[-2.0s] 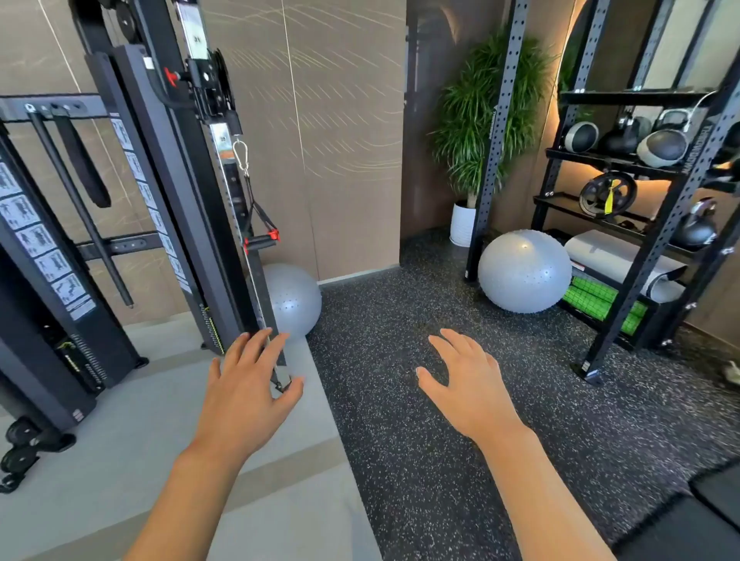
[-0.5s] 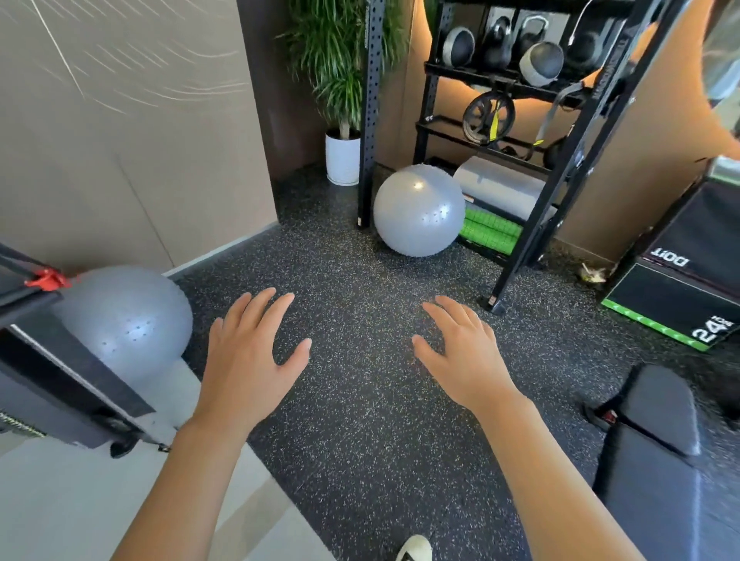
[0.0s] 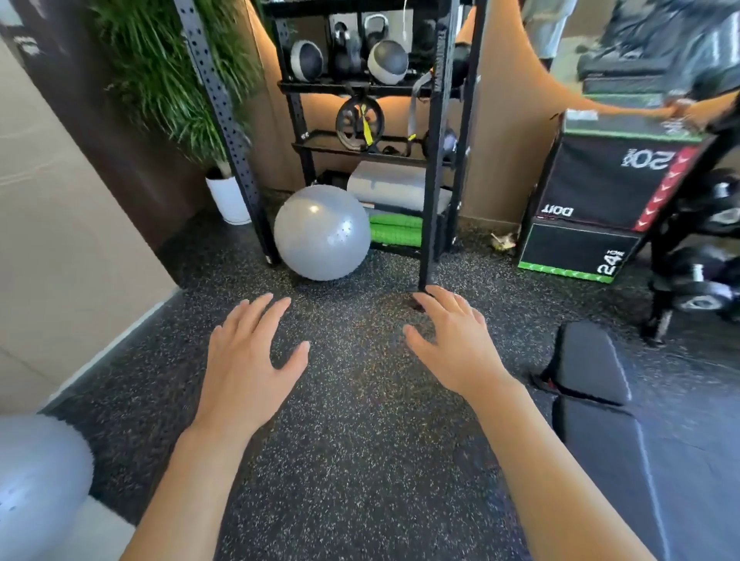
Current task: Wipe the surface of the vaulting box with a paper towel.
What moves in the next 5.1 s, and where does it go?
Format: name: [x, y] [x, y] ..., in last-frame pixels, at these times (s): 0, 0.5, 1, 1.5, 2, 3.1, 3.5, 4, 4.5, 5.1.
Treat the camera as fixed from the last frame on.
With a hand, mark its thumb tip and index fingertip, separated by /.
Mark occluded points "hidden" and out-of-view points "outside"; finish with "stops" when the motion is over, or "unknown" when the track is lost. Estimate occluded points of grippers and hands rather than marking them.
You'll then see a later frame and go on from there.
left hand: [303, 341]/[286, 298] [359, 262]/[349, 235] [352, 194]/[350, 176] [401, 178]/[401, 158] [492, 159]/[491, 141] [523, 116]/[524, 104] [536, 103]/[536, 95] [576, 94]/[576, 82] [578, 90]/[577, 81] [567, 88]/[567, 81]
right hand: [406, 324]/[417, 292] [437, 274]/[452, 252] [415, 206]/[433, 193] [453, 191]/[473, 182] [547, 170]/[563, 164] [563, 123]/[580, 119] [573, 112]/[589, 108] [619, 100]/[633, 97] [613, 99]/[624, 97] [594, 95]/[603, 93]

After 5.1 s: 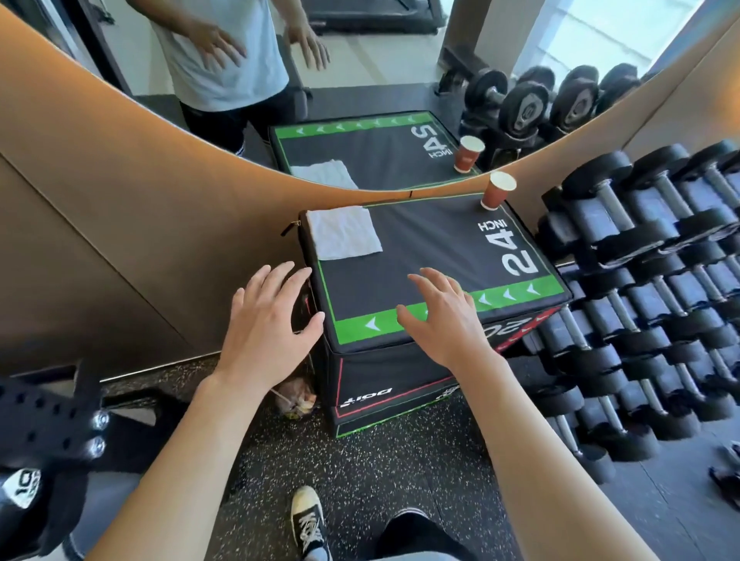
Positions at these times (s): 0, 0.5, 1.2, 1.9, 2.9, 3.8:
white paper towel: [343, 232] [343, 232] [342, 226] [397, 276] [387, 284] [400, 287]
left hand: [318, 310]/[305, 268] [348, 280]/[335, 249] [332, 277]/[318, 253] [375, 300]/[378, 281] [359, 311]/[362, 294] [371, 294]/[373, 279]
right hand: [401, 306]/[414, 276] [388, 258]/[391, 236] [347, 252]/[343, 241] [399, 306]/[392, 293] [371, 292]/[389, 263] [396, 286]/[404, 277]

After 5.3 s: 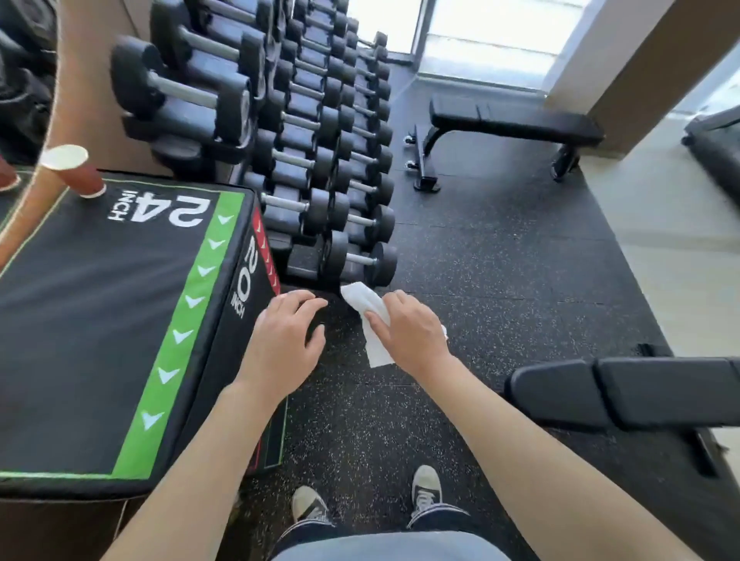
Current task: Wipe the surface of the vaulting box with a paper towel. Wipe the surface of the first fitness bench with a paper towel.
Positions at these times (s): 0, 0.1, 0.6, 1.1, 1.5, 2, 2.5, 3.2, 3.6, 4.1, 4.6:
white paper towel: [373, 320] [410, 326] [577, 354] [652, 370] [670, 373] [731, 380] [717, 397] [575, 386] [538, 377] [528, 401] [521, 376]
left hand: [317, 327]/[319, 302] [354, 329]/[357, 305] [529, 353]/[527, 328] [605, 352]/[601, 328] [611, 342]/[603, 318] [682, 356]/[669, 333] [676, 386]/[662, 364] [539, 397]/[531, 380] [523, 400]/[514, 385] [516, 404]/[509, 390] [514, 403]/[508, 387]
right hand: [370, 310]/[389, 315] [408, 316]/[426, 323] [583, 344]/[590, 353] [658, 362]/[667, 372] [674, 364]/[683, 369] [736, 372]/[736, 374] [722, 389]/[713, 373] [576, 381]/[574, 369] [536, 373]/[535, 362] [527, 400]/[529, 399] [520, 369]/[520, 368]

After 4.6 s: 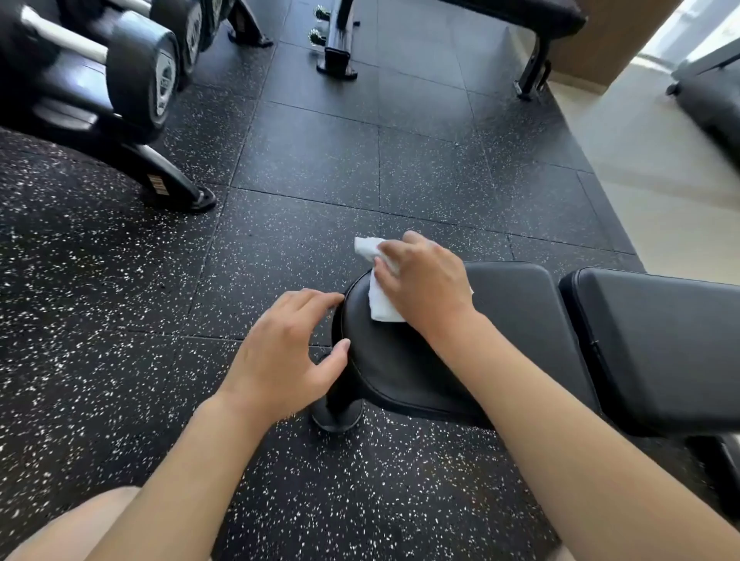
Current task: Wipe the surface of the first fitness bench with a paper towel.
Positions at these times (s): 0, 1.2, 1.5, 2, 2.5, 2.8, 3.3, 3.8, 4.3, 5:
white paper towel: [382, 281] [411, 298] [419, 294] [450, 286] [414, 287] [439, 294] [464, 336] [495, 312] [520, 310] [514, 362]
left hand: [342, 344]/[340, 303] [347, 317]/[351, 289] [356, 324]/[358, 293] [379, 321]/[381, 298] [361, 312]/[365, 289] [376, 319]/[380, 297] [386, 329]/[396, 313] [381, 326]/[394, 311] [415, 345]/[424, 323] [462, 349]/[466, 325]
right hand: [377, 255]/[385, 262] [409, 281]/[413, 284] [413, 280]/[418, 279] [450, 266]/[454, 270] [413, 269]/[419, 268] [441, 278]/[445, 283] [465, 325]/[465, 319] [492, 299]/[494, 292] [519, 296]/[519, 285] [520, 350]/[518, 343]

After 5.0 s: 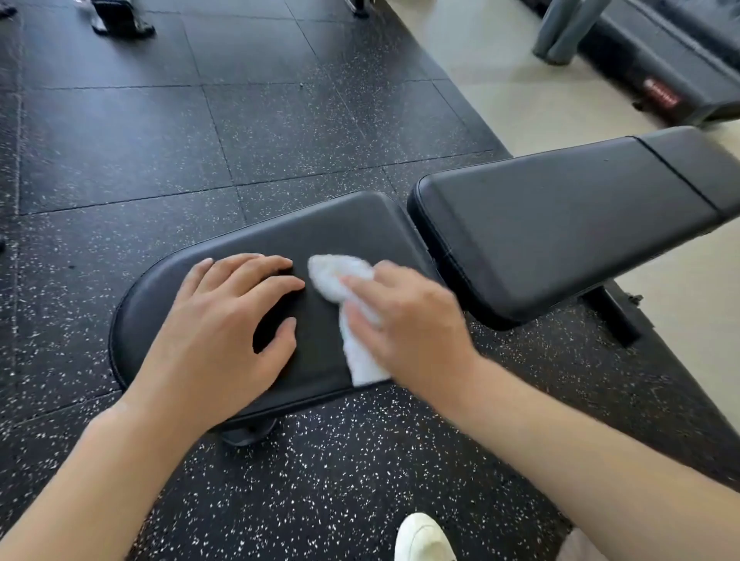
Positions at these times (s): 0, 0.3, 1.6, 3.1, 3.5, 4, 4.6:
white paper towel: [354, 312] [377, 265] [346, 341] [279, 337] [382, 237] [327, 222] [243, 277]
left hand: [288, 323]/[295, 291] [282, 324]/[292, 290] [269, 309]/[281, 285] [207, 315]/[226, 286] [207, 315]/[226, 286] [171, 312]/[192, 293] [105, 338]/[119, 303]
right hand: [354, 298]/[354, 288] [374, 248]/[377, 237] [347, 328]/[345, 316] [273, 320]/[272, 310] [376, 222]/[377, 213] [320, 197]/[326, 195] [229, 259]/[234, 251]

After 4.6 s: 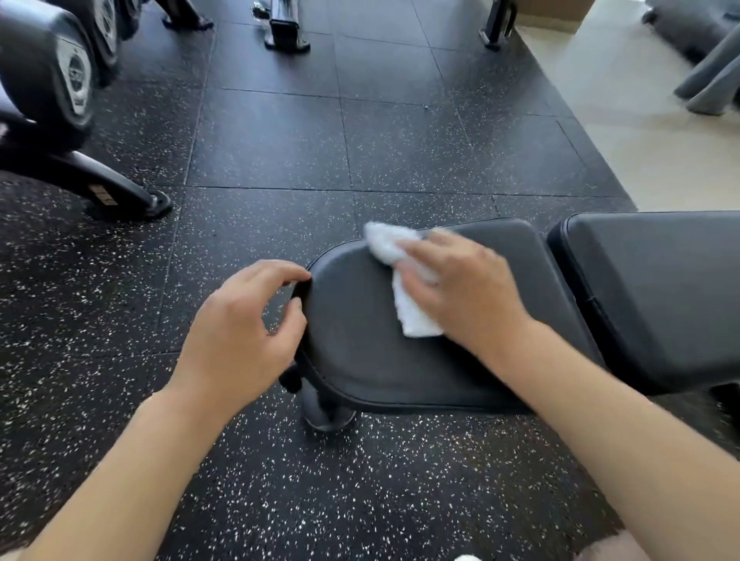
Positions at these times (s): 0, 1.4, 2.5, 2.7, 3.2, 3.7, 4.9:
white paper towel: [406, 278] [400, 286] [480, 233] [390, 308] [424, 266] [453, 238] [476, 225]
left hand: [294, 304]/[306, 277] [318, 313]/[328, 283] [345, 305]/[352, 281] [354, 300]/[356, 278] [362, 278]/[361, 241] [372, 261]/[350, 238] [340, 245]/[340, 258]
right hand: [401, 259]/[401, 253] [398, 268]/[399, 264] [484, 215]/[483, 214] [387, 292]/[389, 290] [424, 246]/[422, 250] [461, 218]/[460, 227] [461, 204]/[474, 220]

